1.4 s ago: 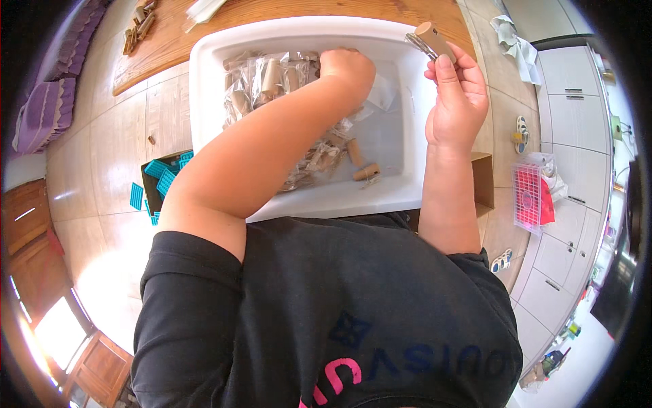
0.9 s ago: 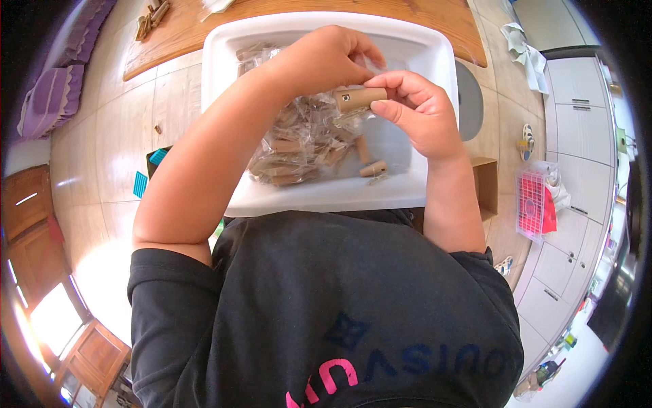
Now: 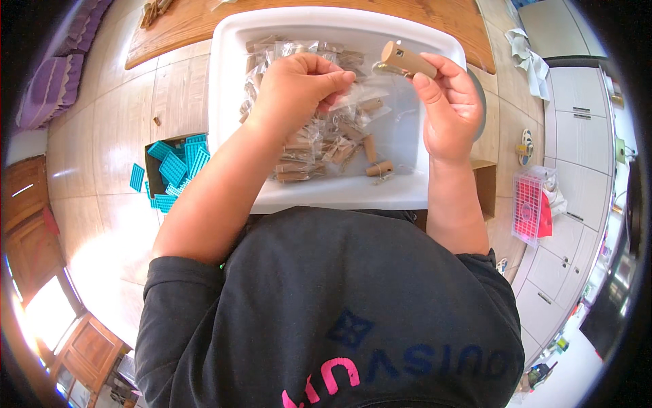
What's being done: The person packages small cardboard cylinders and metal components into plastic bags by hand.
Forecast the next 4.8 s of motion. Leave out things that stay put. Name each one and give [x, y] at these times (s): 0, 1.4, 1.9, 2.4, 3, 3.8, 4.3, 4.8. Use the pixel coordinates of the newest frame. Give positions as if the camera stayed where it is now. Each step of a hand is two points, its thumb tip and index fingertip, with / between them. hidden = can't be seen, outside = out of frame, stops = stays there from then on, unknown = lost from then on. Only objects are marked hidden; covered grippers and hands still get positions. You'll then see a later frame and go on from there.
cardboard cylinder with metal clip: [410, 61] [410, 59] [413, 64] [412, 64] [409, 66] [409, 68] [380, 93] [362, 89]
small clear plastic bag: [363, 90] [361, 65] [365, 87] [363, 83] [365, 82] [354, 77] [352, 103] [357, 94]
left hand: [352, 75]/[342, 82] [332, 56]/[340, 51] [344, 72]/[337, 82] [338, 66]/[334, 75] [342, 65]/[338, 77] [338, 62]/[336, 74] [360, 94]/[354, 82] [361, 82]/[364, 83]
right hand: [415, 79]/[421, 56] [431, 76]/[422, 59] [413, 83]/[422, 63] [416, 79]/[426, 63] [413, 82]/[426, 68] [410, 86]/[427, 71] [394, 101]/[394, 81] [377, 94]/[378, 79]

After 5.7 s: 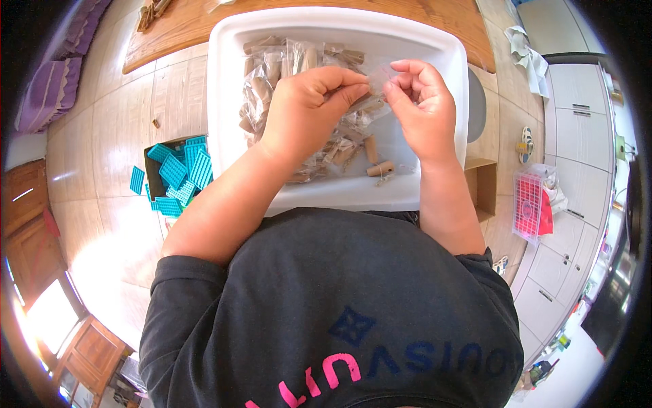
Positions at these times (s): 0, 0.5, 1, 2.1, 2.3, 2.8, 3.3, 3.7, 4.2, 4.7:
cardboard cylinder with metal clip: [359, 104] [354, 106] [362, 114] [359, 115] [358, 103] [361, 106] [356, 108] [385, 63] stops
cardboard cylinder with metal clip: [372, 149] [372, 149] [372, 149] [372, 149] [372, 149] [372, 149] [372, 149] [372, 149] [377, 131] [376, 107]
small clear plastic bag: [367, 97] [361, 102] [364, 113] [367, 109] [361, 100] [362, 105] [357, 108] [380, 64] stops
left hand: [359, 87]/[361, 81] [357, 81]/[360, 81] [362, 86]/[368, 82] [360, 91]/[366, 86] [347, 76]/[352, 72] [345, 78]/[352, 76] [346, 87]/[347, 76] [336, 68]/[337, 55] [360, 100]/[362, 85] [367, 103]/[372, 92]
right hand: [393, 83]/[399, 66] [388, 84]/[385, 88] [383, 84]/[389, 74] [450, 65]/[444, 65] [439, 69]/[429, 66] [388, 83]/[380, 83] [380, 85]/[375, 88] [405, 92]/[405, 90] [377, 143]/[384, 134] [385, 112]/[393, 87]

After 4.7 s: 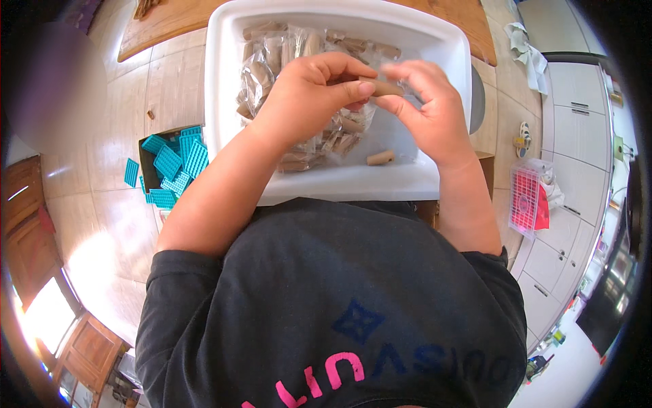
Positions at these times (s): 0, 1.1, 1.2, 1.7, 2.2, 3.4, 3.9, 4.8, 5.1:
cardboard cylinder with metal clip: [381, 89] [379, 70] [381, 72] [381, 73] [385, 48] [396, 67] [371, 73] [357, 100] [363, 106]
small clear plastic bag: hidden hidden hidden hidden hidden [354, 68] [363, 85] [364, 96] [364, 105]
left hand: [368, 88]/[373, 77] [355, 66]/[360, 61] [356, 67]/[362, 64] [358, 62]/[358, 62] outside [353, 70]/[347, 69] [366, 73]/[367, 75] [364, 74]/[366, 72] [370, 89]/[371, 82]
right hand: [386, 98]/[394, 73] [406, 100]/[406, 95] [403, 97]/[404, 89] [396, 84]/[399, 68] [399, 59]/[401, 49] [407, 78]/[410, 58] [386, 82]/[388, 68] [390, 71]/[396, 61] [378, 74]/[386, 72]

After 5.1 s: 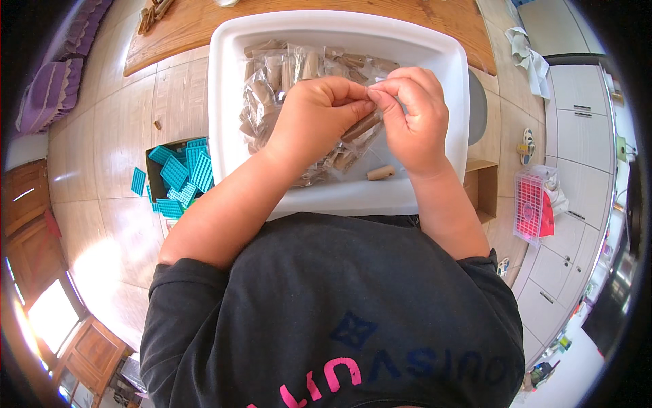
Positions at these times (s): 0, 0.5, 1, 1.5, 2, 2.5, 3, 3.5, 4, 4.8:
cardboard cylinder with metal clip: [360, 125] [349, 111] [357, 112] [355, 111] [348, 112] [335, 85] stops
cardboard cylinder with metal clip: [381, 172] [381, 172] [381, 172] [381, 172] [381, 172] [381, 172] [406, 147] [367, 97] [369, 103] [371, 90]
small clear plastic bag: [362, 124] [355, 105] [358, 112] [357, 111] [350, 113] [336, 86] stops
left hand: [369, 107]/[369, 99] [349, 81]/[350, 83] [349, 83]/[353, 76] [342, 90]/[349, 89] [344, 84]/[342, 75] [310, 53]/[308, 24] [346, 69]/[348, 69] [366, 97]/[367, 83] [369, 101]/[379, 89] [346, 70]/[341, 61]
right hand: [376, 91]/[383, 89] [424, 74]/[413, 75] [384, 90]/[379, 91] [382, 86]/[374, 88] [380, 85]/[370, 92] [403, 137]/[400, 127] [417, 157]/[420, 145] [396, 90]/[401, 82] [399, 79]/[395, 70] [386, 102]/[387, 87]

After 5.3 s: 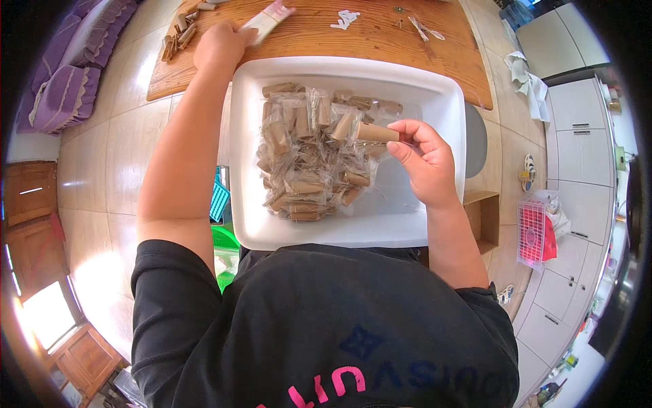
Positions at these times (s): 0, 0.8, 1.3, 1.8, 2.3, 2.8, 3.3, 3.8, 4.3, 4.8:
cardboard cylinder with metal clip: [378, 134] [381, 131] [392, 121] [388, 126] [411, 111] [404, 114] [379, 138] [362, 145] [357, 157] [360, 154]
small clear plastic bag: [261, 26] [227, 35] [282, 30] [302, 31] [313, 30] [349, 113] [355, 142] [360, 151] [362, 150] [367, 146]
stack of clear plastic bags: [266, 21] [264, 24] [264, 24] [274, 11] [267, 44] stops
left hand: [255, 30]/[237, 35] [207, 27]/[202, 23] [266, 43]/[265, 46] [294, 24]/[289, 30] [296, 32]/[294, 37] [337, 115]/[332, 119] [360, 149]/[354, 134] [372, 146]/[369, 141] [368, 132]/[369, 130] [370, 137]/[368, 133]
right hand: [391, 146]/[392, 130] [394, 142]/[395, 128] [403, 135]/[406, 121] [399, 139]/[403, 124] [418, 131]/[424, 115] [415, 129]/[424, 116] [399, 148]/[398, 135] [386, 147]/[389, 139] [376, 150]/[378, 145] [387, 137]/[399, 103]

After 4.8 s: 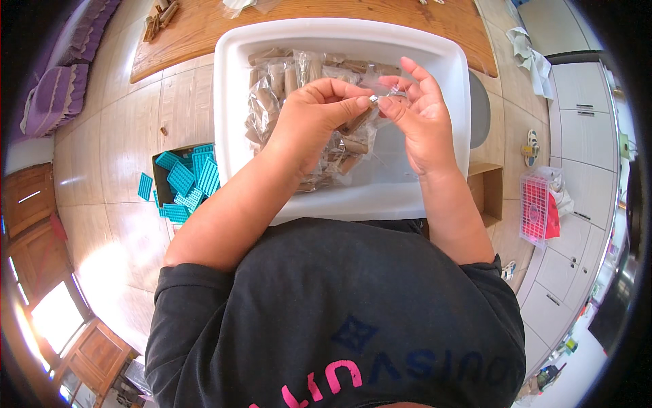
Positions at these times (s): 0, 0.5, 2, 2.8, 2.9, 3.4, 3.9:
cardboard cylinder with metal clip: [356, 119] [364, 119] [362, 122] [337, 77] [350, 95] [350, 95] hidden
small clear plastic bag: [364, 112] [367, 115] [362, 122] [340, 71] [350, 95] [350, 95] hidden
left hand: [365, 99]/[363, 96] [361, 93]/[366, 88] [345, 90]/[353, 87] [318, 48]/[316, 34] [319, 58]/[318, 40] [148, 117]/[149, 107] [198, 256]/[194, 258]
right hand: [383, 99]/[396, 65] [393, 90]/[399, 69] [390, 94]/[382, 97] [433, 76]/[419, 75] [454, 75]/[444, 64] [502, 102]/[507, 101] [486, 89]/[498, 84]

